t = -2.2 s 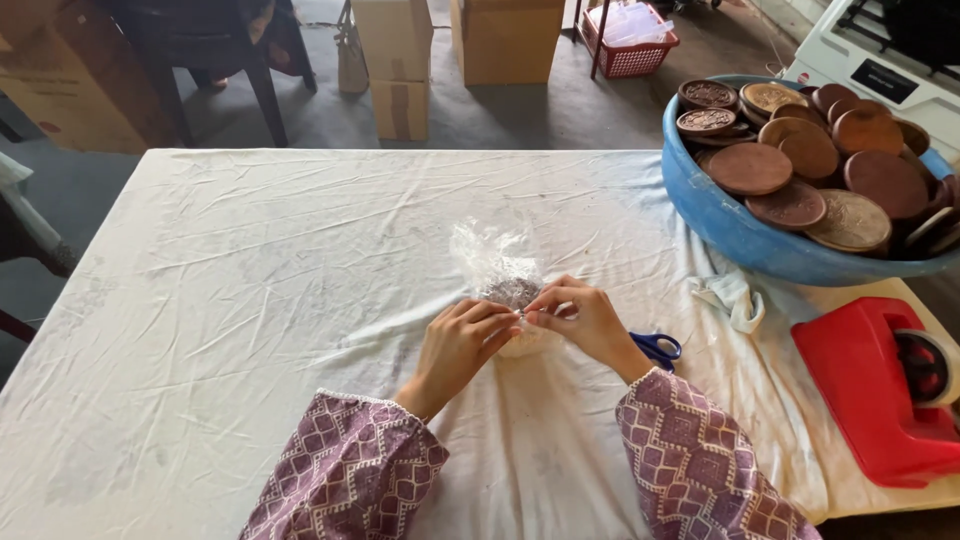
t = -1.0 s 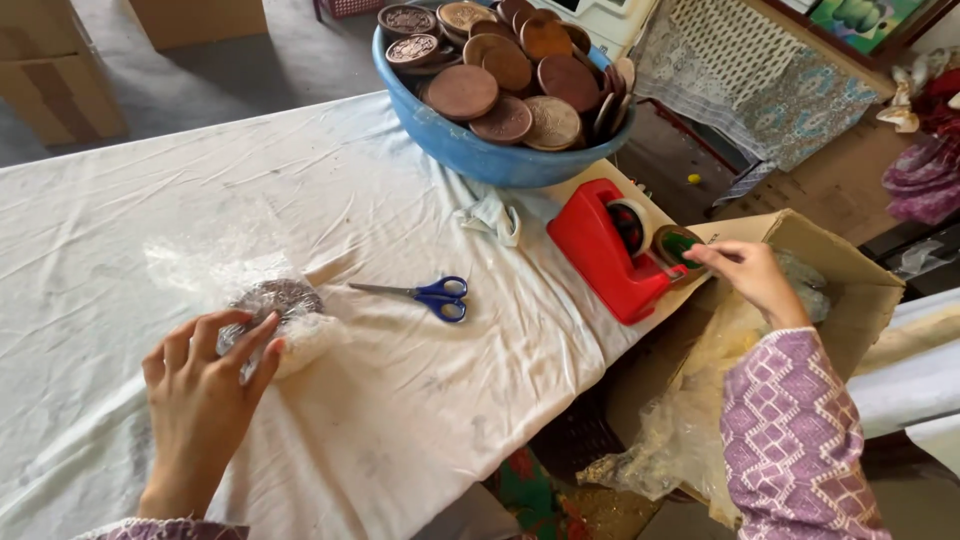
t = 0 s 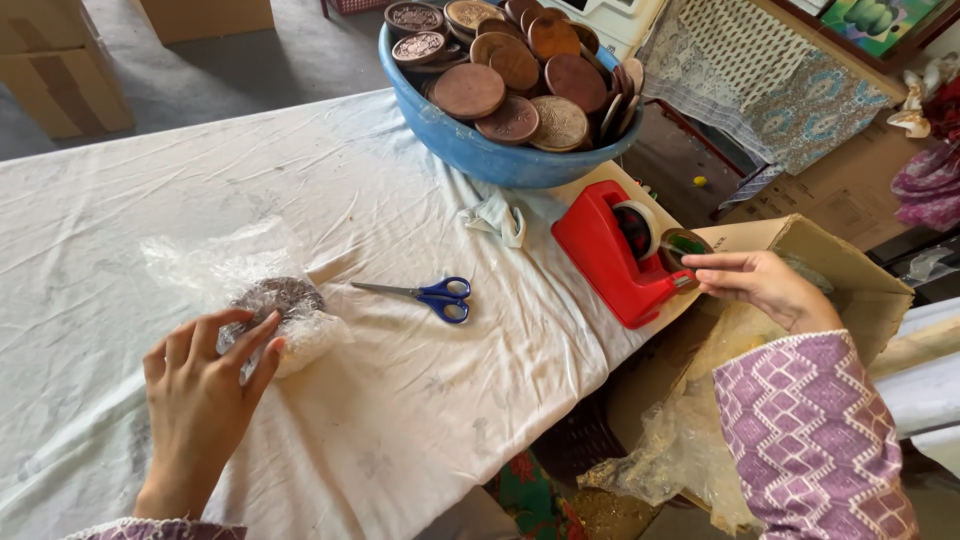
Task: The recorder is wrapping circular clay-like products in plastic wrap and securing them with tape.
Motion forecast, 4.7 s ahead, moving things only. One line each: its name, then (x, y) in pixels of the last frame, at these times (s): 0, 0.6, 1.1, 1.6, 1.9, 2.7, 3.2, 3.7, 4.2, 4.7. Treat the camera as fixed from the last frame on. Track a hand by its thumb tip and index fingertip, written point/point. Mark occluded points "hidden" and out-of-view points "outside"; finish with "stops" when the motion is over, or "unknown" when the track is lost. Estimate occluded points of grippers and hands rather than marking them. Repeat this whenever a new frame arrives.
left hand: (277, 347)/(271, 317) (277, 350)/(270, 319) (277, 349)/(271, 318) (278, 348)/(270, 320) (278, 347)/(271, 319) (280, 346)/(273, 319) (277, 348)/(271, 319) (268, 345)/(263, 319) (298, 331)/(265, 324) (283, 327)/(259, 323)
right hand: (707, 271)/(689, 260) (708, 252)/(700, 257) (656, 262)/(665, 261) (655, 264)/(653, 264) (659, 263)/(654, 264) (683, 249)/(688, 242) (698, 292)/(707, 285) (690, 382)/(683, 363) (377, 373)/(362, 355) (306, 307)/(287, 249)

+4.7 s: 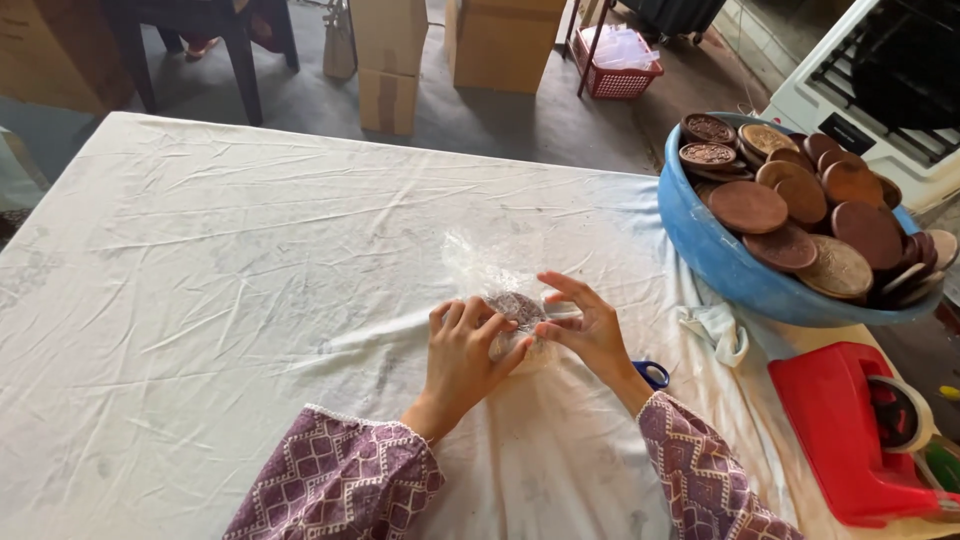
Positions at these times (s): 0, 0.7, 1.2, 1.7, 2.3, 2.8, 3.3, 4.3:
left hand: (527, 341)/(507, 328) (522, 347)/(524, 335) (521, 348)/(521, 338) (518, 347)/(520, 337) (516, 345)/(516, 337) (519, 338)/(517, 331) (460, 313)/(433, 310) (488, 303)/(474, 297)
right hand: (538, 331)/(544, 280) (554, 331)/(549, 318) (537, 337)/(535, 322) (523, 323)/(528, 285) (525, 298)/(527, 285) (557, 284)/(564, 274) (532, 321)/(529, 288) (535, 375)/(546, 309)

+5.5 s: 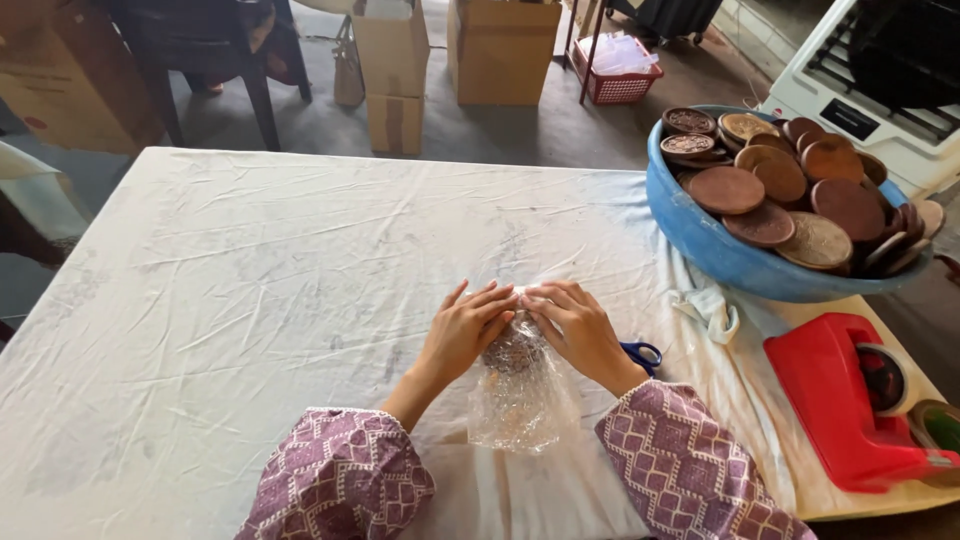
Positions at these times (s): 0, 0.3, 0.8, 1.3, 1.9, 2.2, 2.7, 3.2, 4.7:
right hand: (534, 314)/(524, 296) (531, 316)/(527, 301) (535, 313)/(537, 297) (928, 388)/(939, 385) (902, 416)/(890, 423) (913, 422)/(897, 421) (927, 443)/(917, 429) (905, 472)/(931, 476) (540, 294)/(562, 288)

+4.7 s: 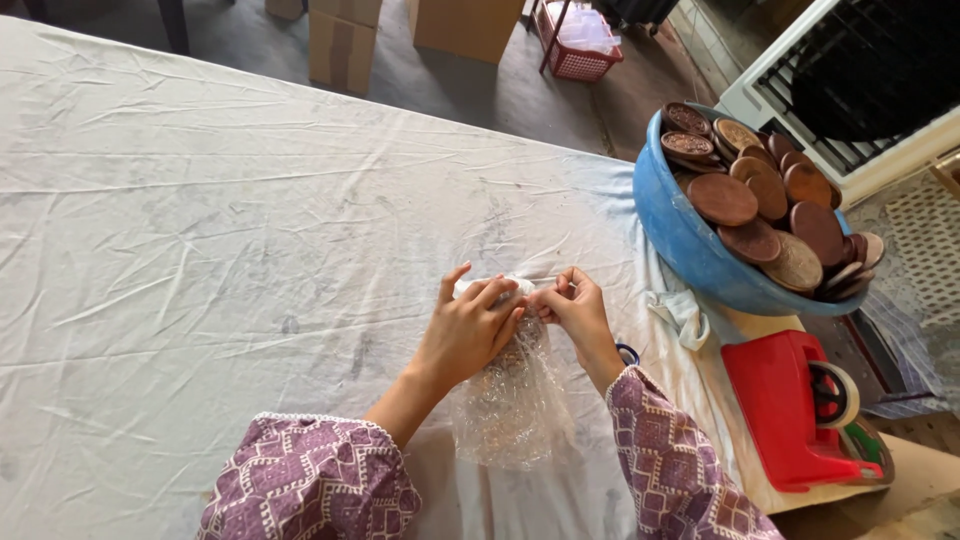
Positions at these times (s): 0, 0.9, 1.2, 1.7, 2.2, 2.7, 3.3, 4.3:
left hand: (519, 312)/(520, 301) (521, 312)/(525, 294) (520, 313)/(523, 297) (521, 311)/(526, 297) (535, 321)/(535, 279) (511, 482)/(504, 407) (549, 481)/(560, 422) (467, 461)/(499, 432)
right hand: (537, 290)/(561, 286) (539, 302)/(566, 311) (543, 315)/(567, 322) (540, 307)/(549, 321) (875, 269)/(855, 276) (550, 474)/(551, 423) (572, 450)/(559, 433) (534, 412)/(530, 405)

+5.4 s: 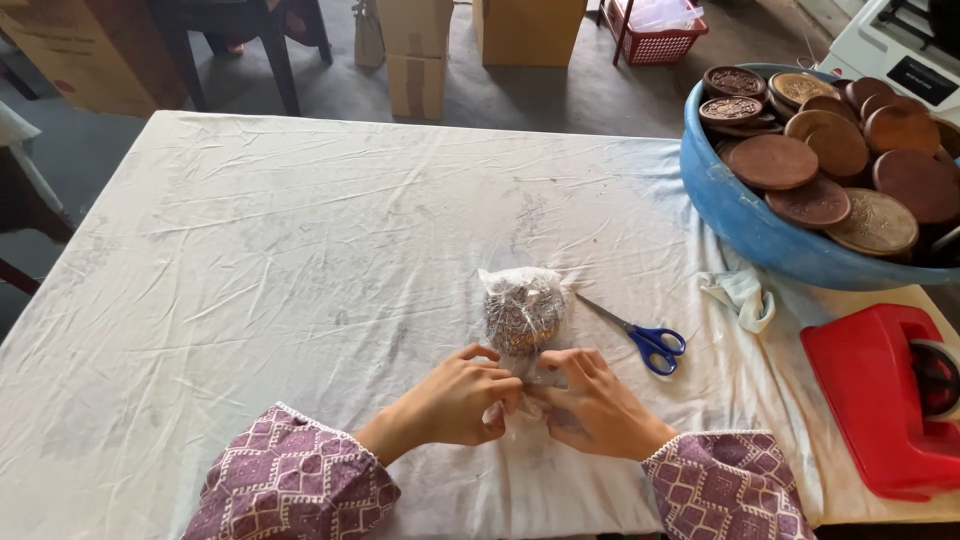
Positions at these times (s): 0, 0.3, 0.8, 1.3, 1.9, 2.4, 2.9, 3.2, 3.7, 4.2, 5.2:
left hand: (496, 419)/(499, 411) (517, 399)/(516, 382) (527, 406)/(521, 386) (527, 399)/(521, 390) (533, 387)/(533, 352) (530, 366)/(516, 338) (526, 355)/(513, 340) (521, 336)/(516, 317) (518, 332)/(504, 296) (513, 339)/(515, 319) (516, 323)/(523, 302)
right hand: (551, 422)/(527, 391) (544, 425)/(531, 389) (539, 400)/(539, 385) (537, 418)/(538, 392) (543, 395)/(548, 360) (539, 376)/(552, 360) (543, 344)/(554, 340) (543, 330)/(545, 315) (532, 325)/(547, 271) (538, 340)/(533, 307) (871, 301)/(852, 299)

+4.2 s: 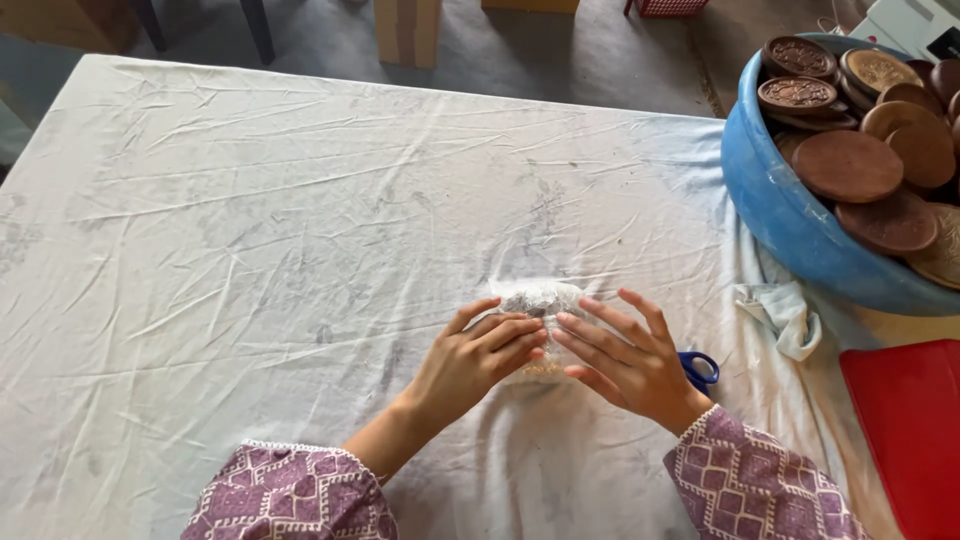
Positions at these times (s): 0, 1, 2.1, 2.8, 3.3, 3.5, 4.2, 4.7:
left hand: (537, 360)/(540, 336) (542, 343)/(552, 320) (541, 339)/(548, 316) (538, 340)/(546, 315) (539, 338)/(546, 313) (539, 338)/(545, 314) (540, 334)/(547, 300) (544, 333)/(526, 261)
right hand: (565, 362)/(563, 327) outside/(944, 353) outside outside (933, 519)/(931, 506) outside (579, 340)/(582, 337) (567, 303)/(564, 304)

